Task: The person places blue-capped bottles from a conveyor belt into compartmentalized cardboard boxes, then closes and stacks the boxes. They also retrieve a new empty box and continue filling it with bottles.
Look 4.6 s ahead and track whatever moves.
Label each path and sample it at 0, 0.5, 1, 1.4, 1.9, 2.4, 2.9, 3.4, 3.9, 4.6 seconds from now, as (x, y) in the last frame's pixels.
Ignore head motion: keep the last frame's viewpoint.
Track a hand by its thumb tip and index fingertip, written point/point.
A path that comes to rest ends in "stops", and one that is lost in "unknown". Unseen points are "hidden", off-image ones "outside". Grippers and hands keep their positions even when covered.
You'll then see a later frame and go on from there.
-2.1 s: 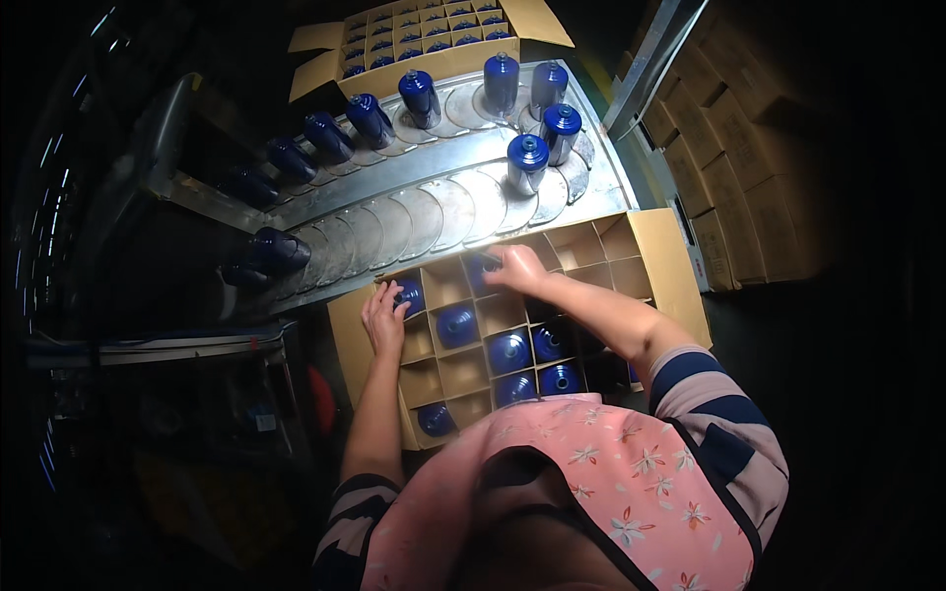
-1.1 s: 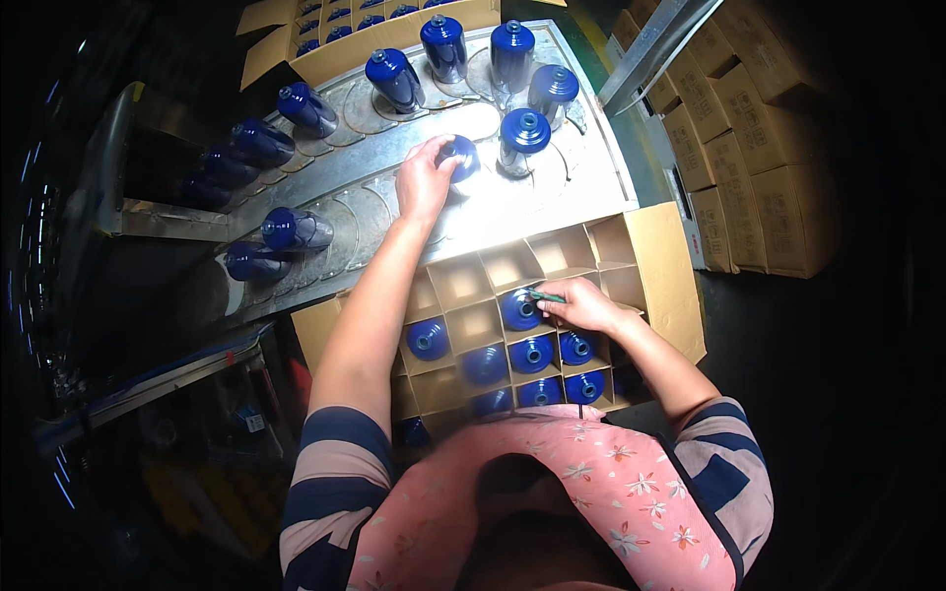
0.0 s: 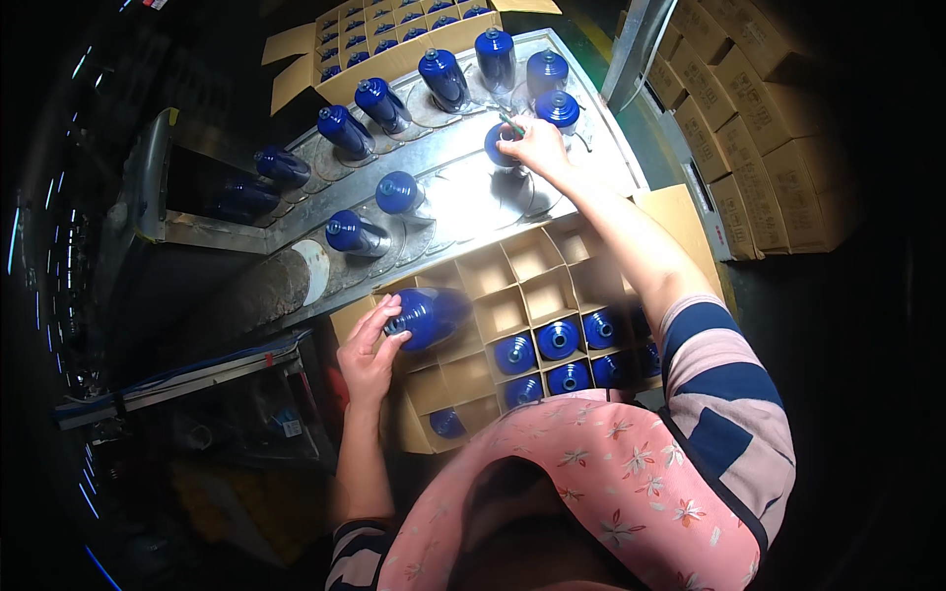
green utility knife: (511, 124) (618, 238) (598, 328) (602, 337) (630, 328) (503, 132) (637, 260) (646, 319) (684, 211) (550, 151)
blue bottle: (424, 318) (498, 143) (543, 167) stops
blue bottle: (504, 146) (530, 115) stops
blue bottle: (514, 353) (514, 353) (513, 355) (510, 368) (377, 251) (432, 198) stops
blue bottle: (557, 338) (557, 338) (557, 338) (557, 338) (557, 338) (557, 338) (557, 338) (556, 353) (421, 216) (547, 232)
blue bottle: (600, 328) (600, 328) (593, 331) (597, 343) (600, 347) (484, 149) (532, 204) stops
blue bottle: (639, 321) (639, 321) (639, 321) (639, 321) (639, 321) (639, 321) (639, 321) (637, 328) (620, 228) (521, 145)
left hand: (403, 336)/(397, 310) (499, 152)/(487, 135) (509, 375)/(520, 365) (506, 382)/(509, 363) (370, 238)/(359, 220) (402, 284)/(400, 270) (521, 354)/(528, 334) (552, 369)/(562, 354) (403, 210)/(392, 189) (425, 358)/(422, 346)
right hand: (502, 146)/(504, 127) (606, 241)/(599, 242) (594, 349)/(595, 325) (592, 351)/(602, 336) (606, 341)/(613, 327) (485, 160)/(493, 144) (619, 259)/(620, 271) (636, 332)/(643, 316) (640, 229)/(646, 207) (546, 165)/(540, 148)

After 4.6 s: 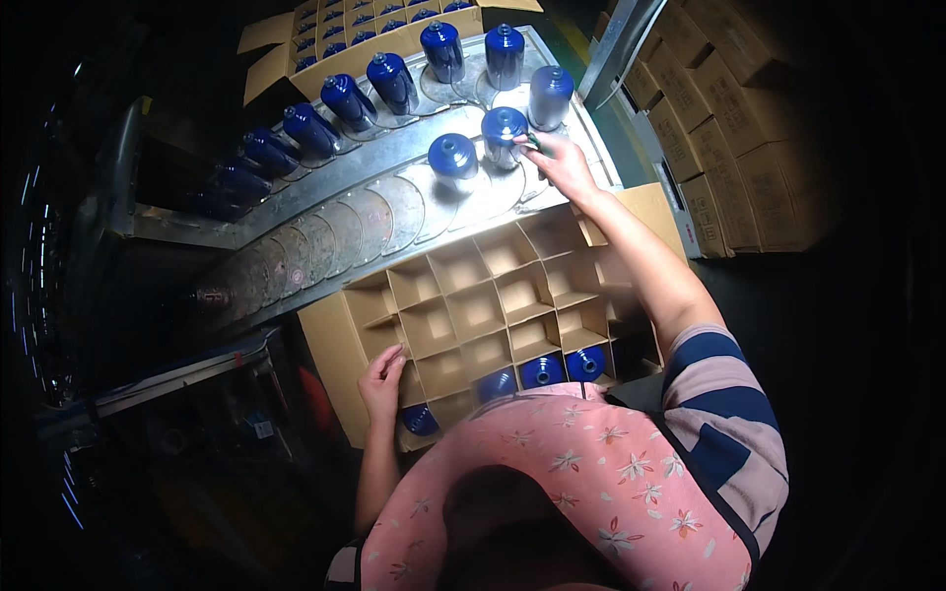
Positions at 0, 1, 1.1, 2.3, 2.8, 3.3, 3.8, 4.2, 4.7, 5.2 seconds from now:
green utility knife: (531, 143) (630, 366) (660, 359) (588, 309) (601, 395) (741, 337) (627, 89) (586, 64) (606, 204) (528, 317)
blue bottle with floral pattern: hidden (234, 356) (234, 356) (234, 356) (234, 356) (234, 356) (234, 356) (474, 145) (553, 132) (471, 248)
blue bottle: (504, 136) (531, 138) (531, 138) hidden hidden hidden hidden hidden hidden hidden
blue bottle: (420, 420) (420, 420) (420, 420) (416, 425) (408, 458) (408, 237) (552, 96) stops
blue bottle: (497, 386) (487, 390) (447, 344) (539, 118) (539, 118) (539, 118) (539, 118) (539, 118) (539, 118) hidden
blue bottle: (585, 363) (585, 363) (585, 363) (585, 363) (596, 385) (663, 325) (591, 103) (560, 79) (568, 41) hidden
blue bottle: hidden (620, 375) (631, 372) (481, 176) (481, 176) (481, 176) (481, 176) (481, 176) (481, 176) hidden
left hand: (401, 355)/(399, 342) (478, 419)/(483, 402) (413, 374)/(410, 349) (424, 444)/(421, 429) (406, 458)/(405, 444) (387, 227)/(374, 196) (453, 151)/(438, 122) (470, 154)/(470, 136) (502, 79)/(503, 91) (427, 174)/(444, 181)
right hand: (526, 157)/(520, 140) (619, 374)/(628, 360) (636, 369)/(642, 358) (577, 319)/(578, 321) (593, 411)/(598, 392) (700, 341)/(709, 325) (601, 100)/(608, 93) (572, 69)/(575, 60) (614, 166)/(580, 154) (536, 276)/(495, 276)

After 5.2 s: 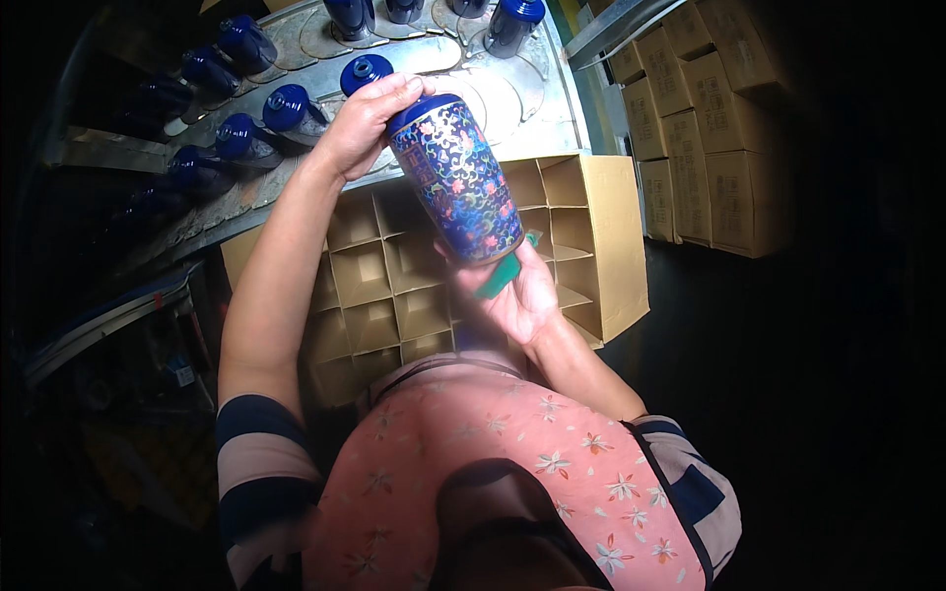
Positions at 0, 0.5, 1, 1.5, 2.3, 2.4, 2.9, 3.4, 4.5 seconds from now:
green utility knife: (504, 270) (536, 266) (526, 274) (519, 275) (590, 245) (590, 247) (583, 242) (548, 244) (574, 256)
blue bottle with floral pattern: (455, 177) (487, 171) (486, 187) (473, 188) (484, 177) (482, 181) (463, 179) (443, 184) (454, 204)
left hand: (415, 80)/(433, 93) (438, 82)/(454, 94) (444, 97)/(452, 113) (428, 104)/(434, 121) (382, 110)/(419, 100) (377, 114)/(415, 103) (345, 125)/(378, 111) (326, 139)/(360, 115) (344, 145)/(391, 130)
right hand: (519, 223)/(470, 216) (555, 217)/(507, 213) (538, 224)/(501, 224) (528, 226)/(491, 226) (558, 220)/(555, 180) (557, 225)/(555, 182) (579, 215)/(564, 180) (552, 214)/(526, 196) (511, 282)/(537, 200)

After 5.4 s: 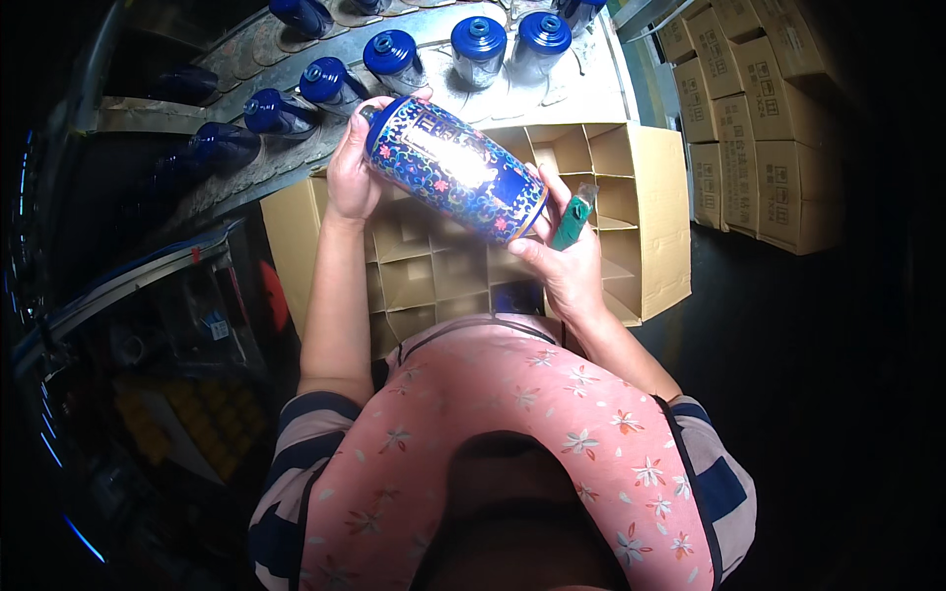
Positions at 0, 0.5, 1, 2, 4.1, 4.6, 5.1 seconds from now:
green utility knife: (573, 217) (562, 212) (565, 215) (577, 244) (441, 139) (349, 46) (409, 33)
blue bottle with floral pattern: (455, 168) (444, 172) (444, 178) (455, 177) (335, 237) (323, 243) (307, 275)
blue bottle: hidden hidden hidden hidden (341, 101) (336, 96) (380, 66)
left hand: (353, 108)/(399, 101) (353, 120)/(392, 109) (357, 133)/(396, 119) (326, 134)/(394, 107) (221, 269)/(240, 228) (223, 352)/(221, 322) (215, 335)/(219, 306)
right hand: (510, 248)/(543, 171) (502, 244)/(529, 170) (503, 249)/(534, 166) (510, 263)/(540, 181) (397, 167)/(398, 125) (335, 78)/(336, 56) (389, 57)/(416, 54)

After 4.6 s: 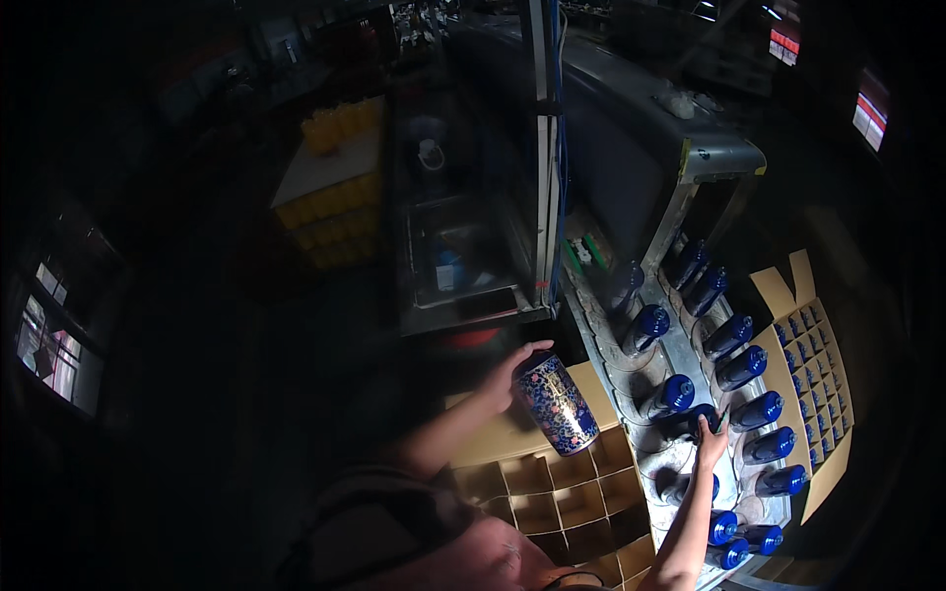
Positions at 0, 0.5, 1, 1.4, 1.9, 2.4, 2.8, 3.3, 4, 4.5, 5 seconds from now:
green utility knife: (723, 420) (724, 446) (720, 505) (689, 561) (663, 565) outside outside outside outside outside outside
blue bottle with floral pattern: (556, 400) (520, 381) (579, 269) (593, 251) (610, 288) (632, 330) (632, 330) (632, 330) (632, 330) (697, 416) (708, 482)
blue bottle: (695, 423) (709, 442) (723, 493) (751, 458) (751, 458) (751, 458) hidden hidden hidden hidden hidden
left hand: (531, 347)/(551, 344) (526, 325)/(542, 325) (598, 236)/(596, 227) (625, 229)/(617, 219) (634, 260)/(628, 245) (559, 335)/(560, 326) (539, 396)/(538, 396) (645, 362)/(652, 348) (721, 405)/(729, 392) (726, 469)/(739, 465) (720, 485)/(732, 477)
right hand: (704, 416)/(714, 409) (710, 440)/(708, 453) (711, 492)/(727, 488) (684, 546)/(698, 546) (659, 551)/(670, 550) outside outside outside outside outside outside

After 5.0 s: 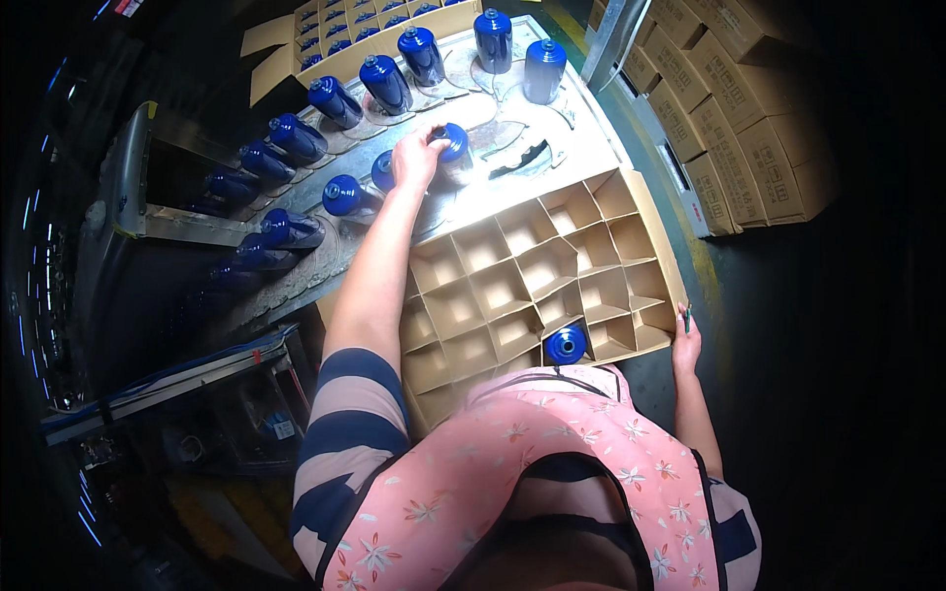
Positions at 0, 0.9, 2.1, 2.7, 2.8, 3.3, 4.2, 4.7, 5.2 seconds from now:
green utility knife: (686, 319) (693, 324) (706, 287) (705, 295) (704, 290) (534, 155) (505, 111) (559, 98) (656, 125)
blue bottle with floral pattern: (451, 151) (408, 39) stops
blue bottle: (565, 344) (565, 344) (608, 341) (568, 326) (536, 307) (380, 318) (443, 165) (452, 138) (489, 138)
blue bottle: hidden (336, 203) (556, 120) stops
blue bottle: hidden hidden (364, 213) (364, 213) (364, 213) (364, 213) (492, 120) (548, 113) (581, 91)
left hand: (446, 145)/(439, 127) (338, 193)/(326, 181) (610, 358)/(617, 339) (551, 337)/(552, 312) (515, 329)/(510, 303) (357, 345)/(331, 325) (435, 159)/(424, 142) (475, 129)/(459, 103) (495, 127)/(484, 112)
right hand: (679, 318)/(679, 306) (685, 324)/(685, 313) (703, 287)/(703, 276) (702, 288)/(701, 282) (702, 288)/(701, 279) (518, 174)/(515, 160) (497, 133)/(499, 117) (549, 114)/(551, 101) (637, 131)/(640, 116)

